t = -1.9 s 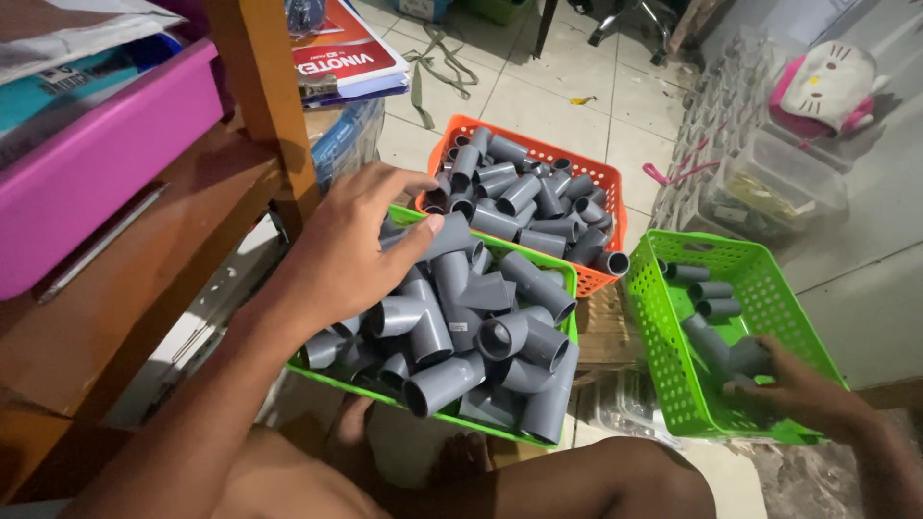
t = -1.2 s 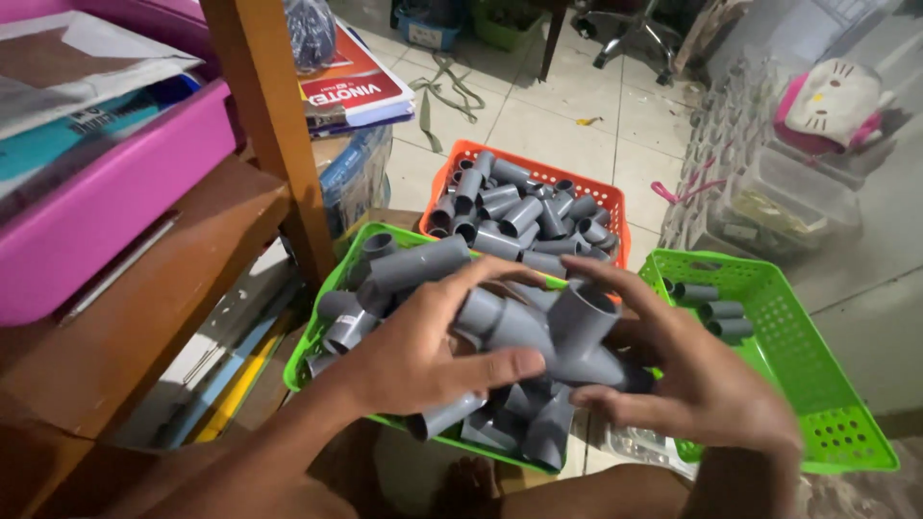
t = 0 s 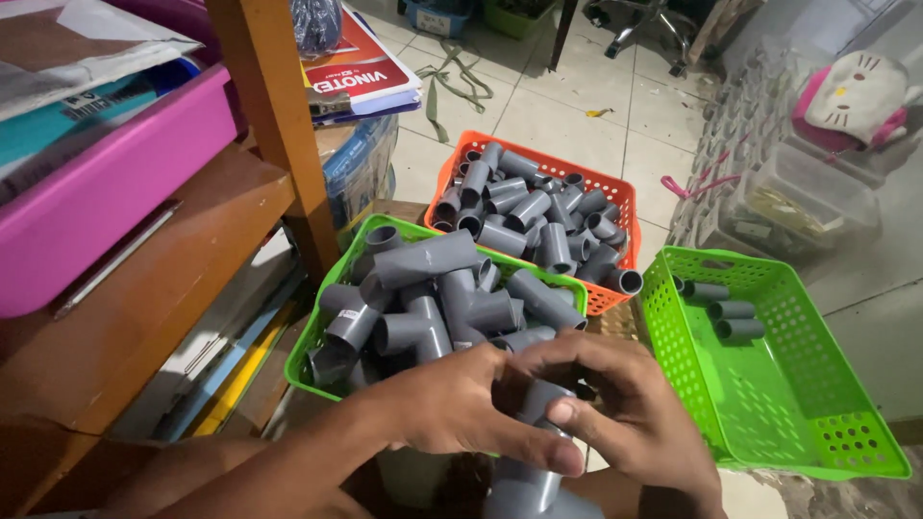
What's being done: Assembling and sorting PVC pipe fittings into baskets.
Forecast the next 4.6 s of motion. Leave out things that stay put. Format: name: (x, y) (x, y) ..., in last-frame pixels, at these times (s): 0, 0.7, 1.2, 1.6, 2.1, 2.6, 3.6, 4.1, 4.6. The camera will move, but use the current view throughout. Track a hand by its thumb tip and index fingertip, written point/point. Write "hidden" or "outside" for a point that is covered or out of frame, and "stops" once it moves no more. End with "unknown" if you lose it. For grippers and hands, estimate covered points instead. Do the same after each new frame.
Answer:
gray PVC tee fitting: (531, 476) (519, 296) (531, 337) (544, 338) stops
short gray PVC pipe: (548, 402) (594, 180) (544, 121) (502, 72) stops
bunch of short gray PVC pipes: (728, 310) (728, 310) (728, 310) (728, 310) (719, 302) (711, 301) (635, 179) hidden hidden
left hand: (576, 459)/(548, 441) (516, 330)/(494, 280) (528, 390)/(521, 342) (532, 349)/(523, 317) (530, 346)/(523, 316) (526, 345)/(522, 313) (517, 348)/(512, 314) stops
right hand: (548, 404)/(517, 367) (689, 273)/(745, 221) (802, 282)/(827, 264) (705, 329)/(728, 289) (694, 325)/(722, 283) (694, 323)/(709, 286) (609, 203)/(615, 162) (707, 273)/(695, 274) (668, 308)/(659, 276)

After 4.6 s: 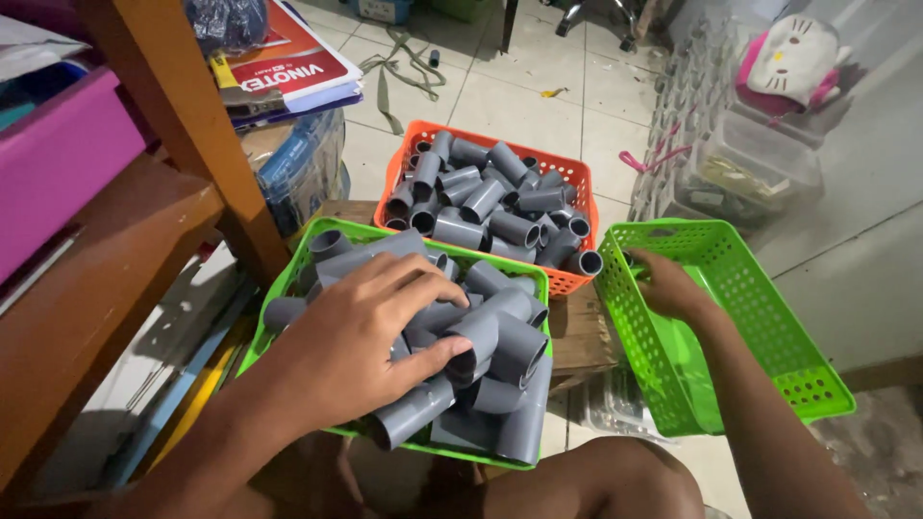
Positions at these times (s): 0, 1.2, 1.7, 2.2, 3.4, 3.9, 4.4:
gray PVC tee fitting: (495, 332) (495, 332) (495, 332) (495, 332) (467, 235) (491, 260) (501, 303)
short gray PVC pipe: (584, 262) (584, 262) (584, 262) (584, 262) (584, 262) (589, 261) (586, 239)
right hand: (629, 281)/(618, 251) (659, 425)/(680, 424) (657, 386)/(667, 345) (530, 367)/(522, 289) (588, 207)/(605, 175) (579, 273)/(591, 246) (631, 254)/(628, 200)

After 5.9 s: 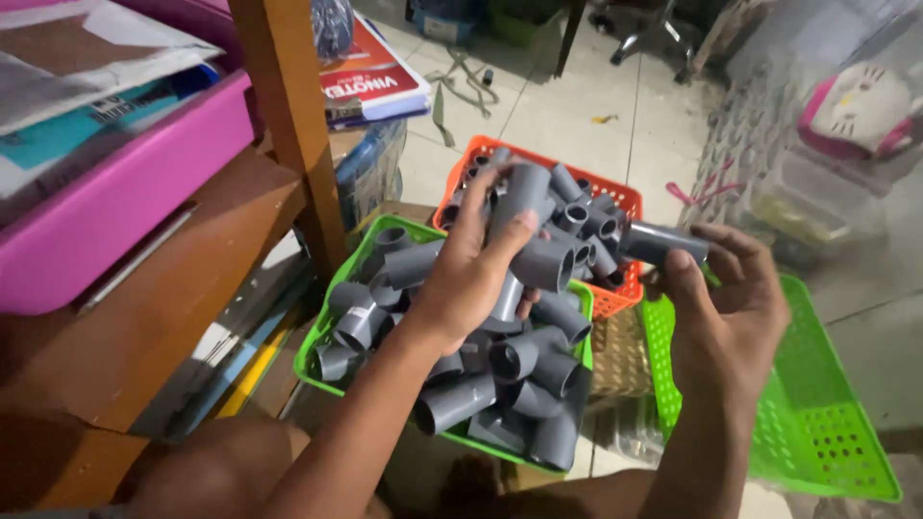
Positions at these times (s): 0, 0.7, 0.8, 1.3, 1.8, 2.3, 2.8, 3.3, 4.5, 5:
gray PVC tee fitting: (522, 238) (507, 232) (506, 229) (511, 231) (501, 254) (501, 233) (487, 215) (497, 208) (780, 288) (741, 346)
short gray PVC pipe: (503, 306) (501, 315) (500, 315) (486, 271) (471, 226) (456, 181) (433, 172) (429, 173) hidden hidden
short gray PVC pipe: (665, 247) (605, 260) (598, 260) (569, 247) (504, 189) (504, 174) (477, 160) (469, 161) (897, 313) hidden
short gray PVC pipe: hidden hidden hidden hidden (564, 244) (575, 247) (589, 231) (581, 257) hidden hidden
left hand: (529, 215)/(523, 170) (545, 221)/(509, 155) (542, 218)/(506, 152) (567, 261)/(514, 171) (483, 178)/(519, 202) (490, 157)/(453, 172) (460, 158)/(432, 170) (459, 157)/(425, 166) (607, 296)/(603, 212) (517, 268)/(524, 213)
right hand: (678, 254)/(701, 234) (626, 279)/(644, 238) (622, 283)/(636, 242) (612, 290)/(594, 210) (594, 254)/(582, 227) (578, 250)/(586, 234) (601, 252)/(611, 225) (595, 285)/(618, 251) (800, 319)/(809, 272) (739, 357)/(759, 341)

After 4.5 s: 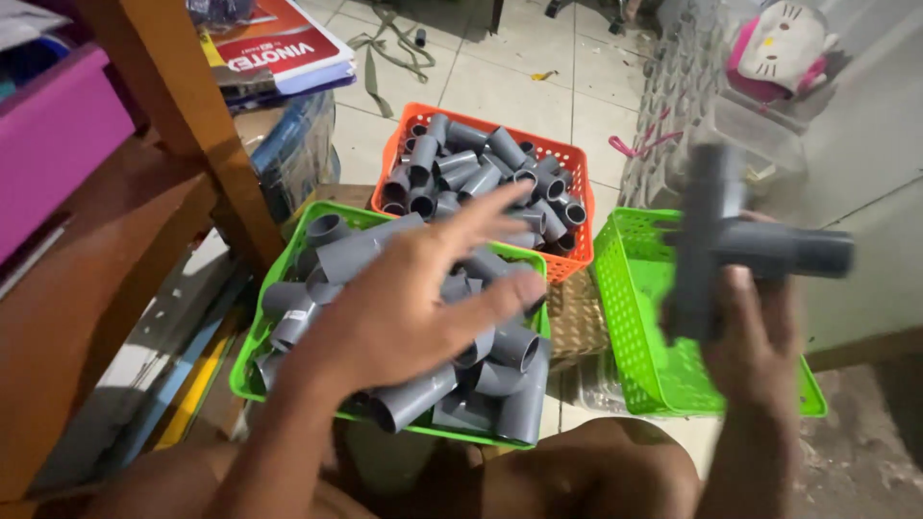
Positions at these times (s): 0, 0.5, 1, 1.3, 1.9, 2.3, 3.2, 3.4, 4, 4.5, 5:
gray PVC tee fitting: (714, 242) (683, 294) (641, 301) stops
gray PVC tee fitting: (498, 343) (498, 343) (498, 343) (487, 340) (412, 227) (438, 257) (427, 276) (428, 244) (419, 235) stops
short gray PVC pipe: hidden hidden hidden hidden hidden (529, 181) (488, 205) (455, 162) (433, 146) (427, 143) (426, 142)
left hand: (539, 282)/(534, 183) (449, 254)/(453, 190) (412, 230)/(412, 190) (403, 217)/(415, 186) (410, 203)/(440, 188) (446, 229)/(481, 213) (452, 251)/(477, 180) (431, 220)/(445, 133) (416, 194)/(419, 121) stops
right hand: (734, 269)/(739, 221) (682, 305)/(699, 287) (524, 374)/(522, 319) (511, 362)/(511, 324) (511, 195)/(493, 168) (518, 187)/(525, 159) (497, 235)/(492, 169) (549, 183)/(542, 143) (546, 222)/(552, 190) (540, 217)/(544, 202) (542, 210)/(538, 203)

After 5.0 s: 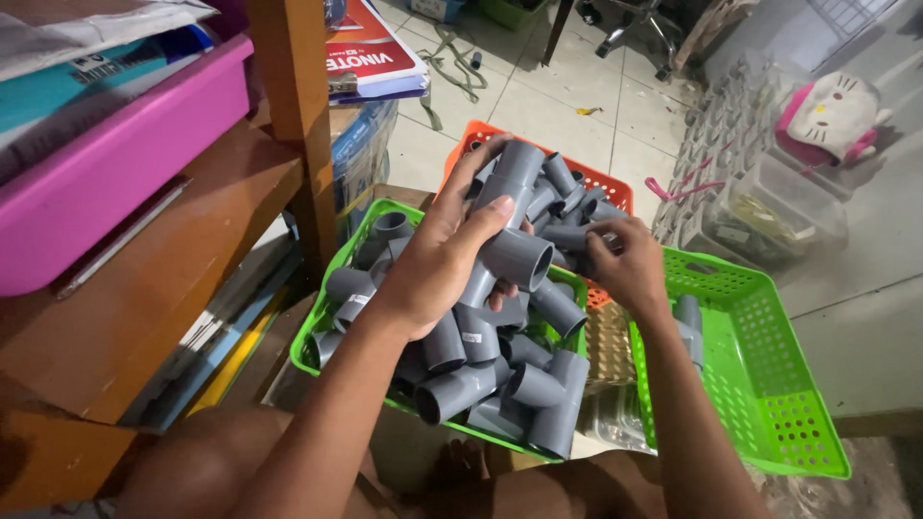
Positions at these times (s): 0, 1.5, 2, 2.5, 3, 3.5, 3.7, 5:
gray PVC tee fitting: (499, 238) (496, 217) (580, 214) (571, 223) (573, 237) (572, 227) (578, 230) (786, 320)
short gray PVC pipe: (522, 160) (458, 152) (478, 214) (471, 236) (473, 240) (473, 236) (475, 236) hidden
short gray PVC pipe: (568, 238) (560, 191) (576, 142) (552, 156) (564, 171) (559, 163) (561, 164) (793, 303)
short gray PVC pipe: hidden hidden hidden (621, 241) (612, 242) (681, 227) (663, 245) (798, 363)
left hand: (507, 203)/(510, 142) (487, 196)/(441, 146) (519, 224)/(502, 164) (531, 228)/(523, 215) (533, 229)/(520, 223) (531, 221)/(522, 217) (537, 227)/(525, 222) unknown
right hand: (590, 237)/(587, 230) (503, 284)/(591, 178) (623, 251)/(640, 188) (650, 245)/(657, 220) (610, 254)/(626, 235) (710, 252)/(710, 220) (685, 270)/(677, 233) (767, 357)/(791, 345)

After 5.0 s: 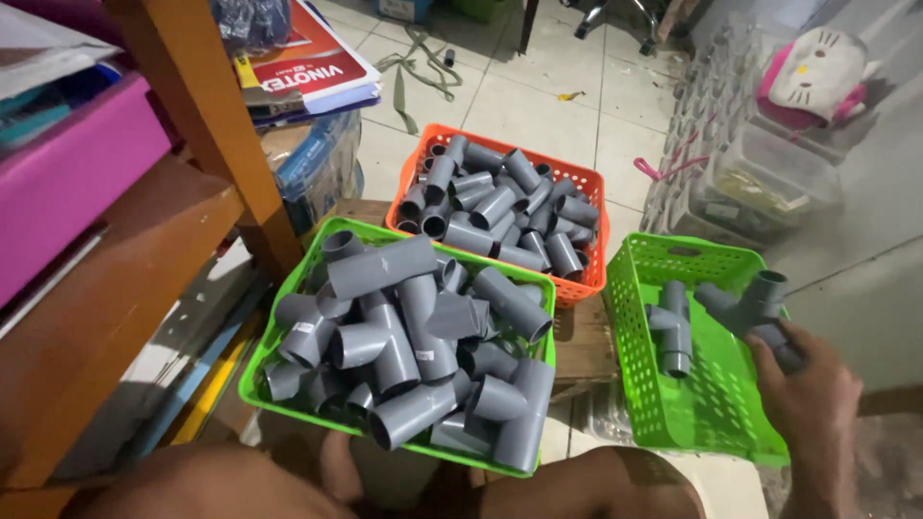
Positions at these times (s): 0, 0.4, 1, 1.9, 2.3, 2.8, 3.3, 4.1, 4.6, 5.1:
gray PVC tee fitting: (753, 308) (704, 325) (707, 361) (707, 361) (707, 361) (707, 361) (707, 361) hidden hidden hidden
gray PVC tee fitting: (519, 411) (519, 411) (519, 411) (519, 411) (519, 411) (508, 403) (497, 363) (432, 205) (428, 191) (452, 216)
short gray PVC pipe: (770, 285) (745, 303) (705, 332) (705, 332) (705, 332) (705, 332) (705, 332) hidden hidden hidden
short gray PVC pipe: (780, 349) (734, 349) (723, 399) (723, 399) (723, 399) (723, 399) (723, 399) hidden hidden hidden
short gray PVC pipe: hidden hidden hidden hidden hidden hidden hidden hidden (560, 239) (571, 158)
right hand: (754, 342)/(780, 326) (726, 357)/(731, 331) (741, 378)/(761, 320) (571, 415)/(554, 355) (533, 420)/(518, 369) (508, 400)/(536, 365) (523, 336)/(531, 337) (555, 182)/(566, 172) (547, 243)/(553, 229) (590, 151)/(585, 131)

